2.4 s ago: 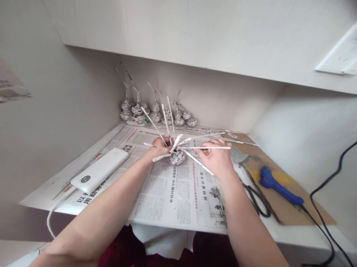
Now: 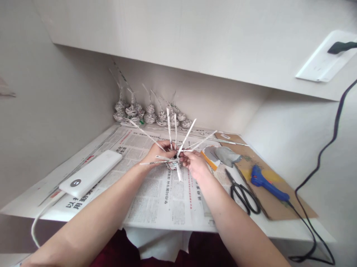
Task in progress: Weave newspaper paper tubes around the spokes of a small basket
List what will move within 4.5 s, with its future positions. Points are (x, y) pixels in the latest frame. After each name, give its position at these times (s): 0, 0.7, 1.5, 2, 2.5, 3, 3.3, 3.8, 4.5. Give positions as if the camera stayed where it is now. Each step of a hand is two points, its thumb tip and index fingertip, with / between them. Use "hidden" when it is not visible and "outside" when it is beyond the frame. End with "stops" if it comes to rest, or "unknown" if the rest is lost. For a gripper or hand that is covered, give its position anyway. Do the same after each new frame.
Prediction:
small woven newspaper basket with paper tube spokes: (173, 162) (173, 162) (173, 163) (173, 163) (172, 162) (171, 157) (168, 155) (174, 159) (179, 160)
left hand: (178, 152)/(177, 150) (179, 150)/(176, 149) (179, 152)/(176, 151) (179, 153)/(178, 152) (177, 152)/(174, 151) (174, 146)/(170, 146) (171, 145)/(168, 145) (178, 149)/(175, 148) (177, 159)/(181, 148)
right hand: (182, 152)/(182, 151) (179, 153)/(180, 151) (179, 154)/(180, 149) (179, 155)/(179, 156) (179, 155)/(177, 154) (179, 152)/(181, 155) (183, 144)/(174, 157) (178, 151)/(179, 151) (184, 150)/(184, 153)

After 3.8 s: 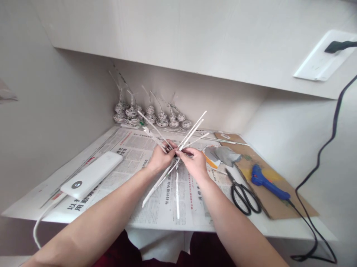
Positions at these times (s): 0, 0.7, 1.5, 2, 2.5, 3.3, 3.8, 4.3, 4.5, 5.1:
small woven newspaper basket with paper tube spokes: (174, 159) (179, 161) (175, 164) (175, 163) (175, 165) (174, 169) (175, 167) stops
left hand: (178, 149)/(176, 149) (177, 159)/(181, 149) (178, 156)/(177, 153) (179, 155)/(178, 152) (181, 156)/(180, 155) (178, 156)/(175, 154) (178, 158)/(177, 155) (177, 156)/(176, 154) (179, 158)/(177, 155) (180, 156)/(176, 154)
right hand: (178, 151)/(179, 151) (184, 150)/(184, 153) (179, 155)/(178, 154) (182, 150)/(183, 155) (180, 150)/(183, 154) (179, 161)/(178, 153) (181, 157)/(180, 151) (183, 156)/(179, 155) (181, 152)/(182, 155) (180, 157)/(183, 162)

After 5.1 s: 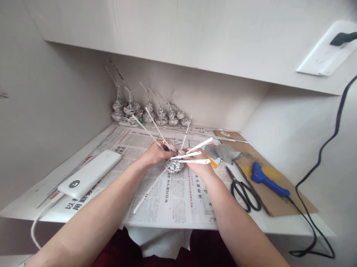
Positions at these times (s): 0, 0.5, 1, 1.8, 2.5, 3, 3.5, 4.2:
right hand: (180, 155)/(183, 160) (181, 150)/(185, 151) (181, 152)/(183, 151) (181, 154)/(185, 152) (177, 153)/(181, 152) stops

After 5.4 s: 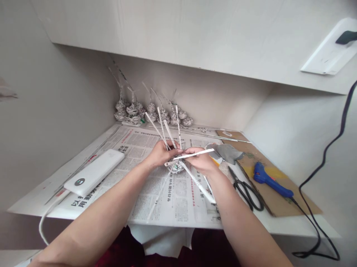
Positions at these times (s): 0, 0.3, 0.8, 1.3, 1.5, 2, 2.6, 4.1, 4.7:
left hand: (183, 151)/(180, 151) (179, 143)/(177, 145) (175, 154)/(178, 149) (176, 156)/(178, 153) (180, 157)/(179, 152) (179, 156)/(179, 155) (178, 150)/(177, 149) (182, 150)/(181, 148) (182, 152)/(180, 151)
right hand: (182, 155)/(181, 158) (182, 153)/(181, 154) (185, 154)/(182, 155) (181, 156)/(181, 158) (181, 156)/(180, 159) (186, 154)/(182, 154) (179, 157)/(177, 153) (184, 148)/(184, 152) (185, 149)/(183, 155)

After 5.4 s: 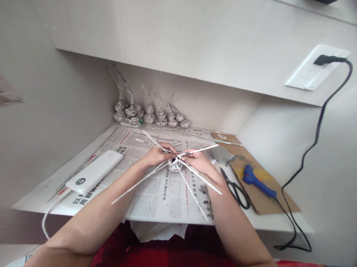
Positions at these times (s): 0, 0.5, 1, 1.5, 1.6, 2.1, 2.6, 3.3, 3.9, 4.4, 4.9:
right hand: (180, 158)/(179, 158) (180, 152)/(180, 157) (181, 153)/(176, 153) (180, 152)/(177, 152) (182, 152)/(177, 152) (179, 154)/(174, 153) (191, 146)/(191, 145) (183, 152)/(181, 150) (181, 151)/(180, 152) stops

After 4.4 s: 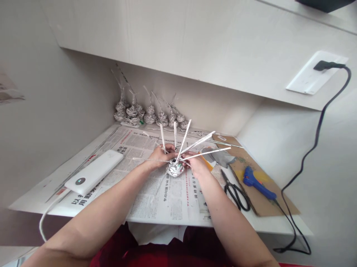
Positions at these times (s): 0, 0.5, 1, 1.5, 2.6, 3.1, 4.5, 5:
left hand: (182, 155)/(177, 154) (182, 161)/(178, 157) (181, 157)/(176, 156) (179, 151)/(173, 153) (177, 160)/(179, 156) (177, 163)/(177, 161) (179, 152)/(177, 153) (178, 152)/(175, 153)
right hand: (181, 154)/(180, 156) (181, 152)/(181, 156) (179, 161)/(181, 160) (177, 159)/(180, 159) (177, 161)/(178, 159) (179, 159)/(181, 154) (179, 153)/(180, 154) (179, 153)/(180, 153)

